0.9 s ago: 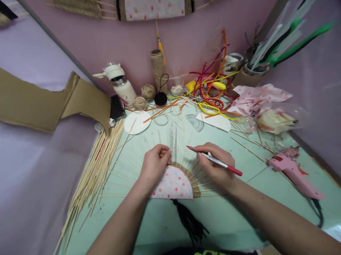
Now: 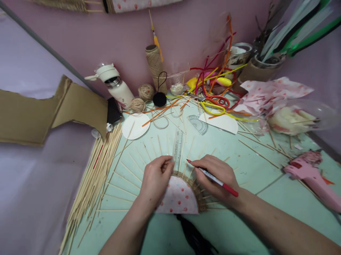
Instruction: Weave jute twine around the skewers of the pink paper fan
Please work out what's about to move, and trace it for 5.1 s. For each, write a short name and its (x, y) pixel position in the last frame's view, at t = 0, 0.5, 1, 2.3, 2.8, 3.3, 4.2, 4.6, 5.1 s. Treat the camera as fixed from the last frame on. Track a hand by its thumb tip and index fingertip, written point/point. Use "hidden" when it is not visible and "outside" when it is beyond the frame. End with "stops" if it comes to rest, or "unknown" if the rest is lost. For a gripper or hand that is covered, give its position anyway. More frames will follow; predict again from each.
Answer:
red marker pen: (213, 178) (212, 175) (210, 172) (202, 169) (202, 169) (202, 169) (204, 169) (212, 164) (199, 166)
clear plastic ruler: (177, 150) (178, 152) (178, 151) (178, 151) (178, 152) (178, 152) (178, 152) (169, 150) (168, 151)
left hand: (172, 162)/(174, 159) (172, 162)/(174, 160) (172, 162)/(174, 160) (172, 163)/(174, 161) (171, 163)/(174, 161) (172, 163)/(173, 160) (172, 163)/(174, 160) (165, 158)/(165, 155) (164, 162)/(165, 161)
right hand: (198, 169)/(190, 167) (197, 166)/(189, 165) (198, 165)/(189, 164) (191, 166)/(187, 164) (192, 166)/(187, 165) (192, 166)/(188, 165) (194, 165)/(189, 165) (201, 158)/(196, 158) (186, 162)/(181, 160)

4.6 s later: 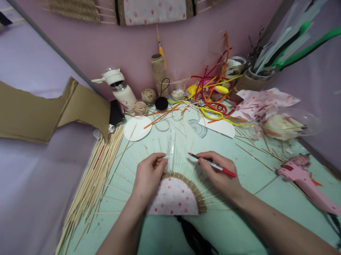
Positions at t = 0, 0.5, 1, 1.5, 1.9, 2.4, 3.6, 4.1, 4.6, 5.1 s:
red marker pen: (213, 164) (200, 166) (197, 171) (196, 170) (194, 169) (194, 169) (193, 169) (193, 169) (195, 168) (190, 168)
clear plastic ruler: (170, 152) (169, 152) (171, 153) (171, 153) (171, 154) (171, 154) (171, 154) (171, 154) (165, 153) (163, 155)
left hand: (167, 159)/(167, 156) (166, 163)/(167, 162) (168, 164)/(168, 162) (168, 164)/(169, 162) (168, 164)/(169, 163) (167, 164)/(169, 163) (167, 164)/(169, 163) (167, 164)/(168, 162) (163, 161)/(163, 158) (162, 165)/(163, 164)
right hand: (202, 159)/(197, 159) (187, 162)/(183, 160) (187, 168)/(182, 167) (187, 166)/(182, 165) (186, 166)/(180, 165) (185, 166)/(179, 164) (185, 166)/(180, 164) (186, 166)/(180, 164) (187, 165)/(181, 163) (181, 166)/(175, 164)

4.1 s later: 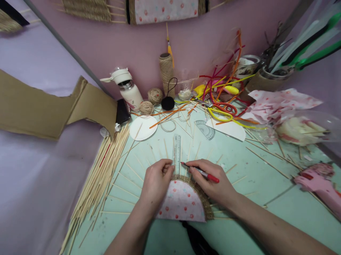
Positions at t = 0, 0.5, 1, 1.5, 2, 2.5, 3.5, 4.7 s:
red marker pen: (200, 172) (202, 171) (198, 172) (196, 173) stops
clear plastic ruler: (176, 155) (171, 154) (168, 156) stops
right hand: (192, 168)/(186, 167) (194, 167)/(188, 165) (188, 168)/(181, 166) stops

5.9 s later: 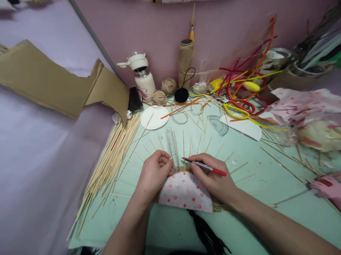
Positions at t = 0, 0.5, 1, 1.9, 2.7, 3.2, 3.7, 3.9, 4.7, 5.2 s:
red marker pen: (205, 166) (203, 169) (202, 168) (197, 160) (197, 161) (196, 161) (198, 161) (197, 161) (198, 188) (202, 188)
left hand: (172, 160)/(171, 160) (173, 161)/(171, 160) (173, 160)/(172, 160) (173, 160)/(172, 161) (173, 161)/(172, 161) (173, 160)/(172, 161) (172, 161)/(172, 161) (172, 161)/(172, 161) (167, 155)/(165, 155) (173, 160)/(173, 158)
right hand: (193, 164)/(188, 161) (192, 166)/(186, 164) (193, 165)/(187, 163) (188, 158)/(183, 158) (188, 158)/(183, 159) (188, 158)/(183, 160) (188, 158)/(183, 160) (188, 158)/(183, 159) (189, 202)/(183, 185) (192, 195)/(184, 179)

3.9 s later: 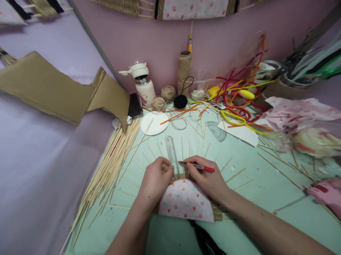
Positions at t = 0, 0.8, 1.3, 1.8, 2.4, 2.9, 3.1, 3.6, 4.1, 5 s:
red marker pen: (197, 166) (198, 195) (203, 195) (205, 175) (204, 175) (204, 175) (203, 175) (199, 172) stops
left hand: (172, 167)/(172, 167) (168, 161)/(166, 161) (173, 166)/(173, 164) stops
right hand: (188, 164)/(184, 165) (189, 209)/(183, 192) (192, 202)/(184, 185) (195, 169)/(187, 165) (194, 169)/(185, 167) (194, 169)/(185, 166) (193, 169)/(184, 165) (191, 168)/(184, 165) stops

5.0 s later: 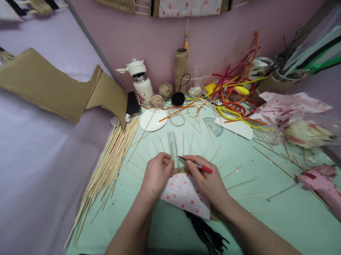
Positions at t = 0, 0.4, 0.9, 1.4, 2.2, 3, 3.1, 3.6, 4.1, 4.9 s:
red marker pen: (196, 164) (196, 165) (196, 164) (197, 165) (200, 172) (194, 169) (194, 169) (190, 166) stops
clear plastic ruler: (173, 150) (172, 150) (172, 150) (173, 150) (166, 150) stops
left hand: (173, 160)/(173, 160) (173, 160)/(173, 160) (173, 160)/(173, 160) (173, 160)/(173, 160) (168, 162)/(165, 161) stops
right hand: (189, 161)/(182, 159) (188, 161)/(182, 159) (189, 160)/(183, 159) (189, 160)/(183, 159) (190, 170)/(182, 164) (185, 168)/(179, 163) (185, 167)/(179, 163) (184, 164)/(177, 159) stops

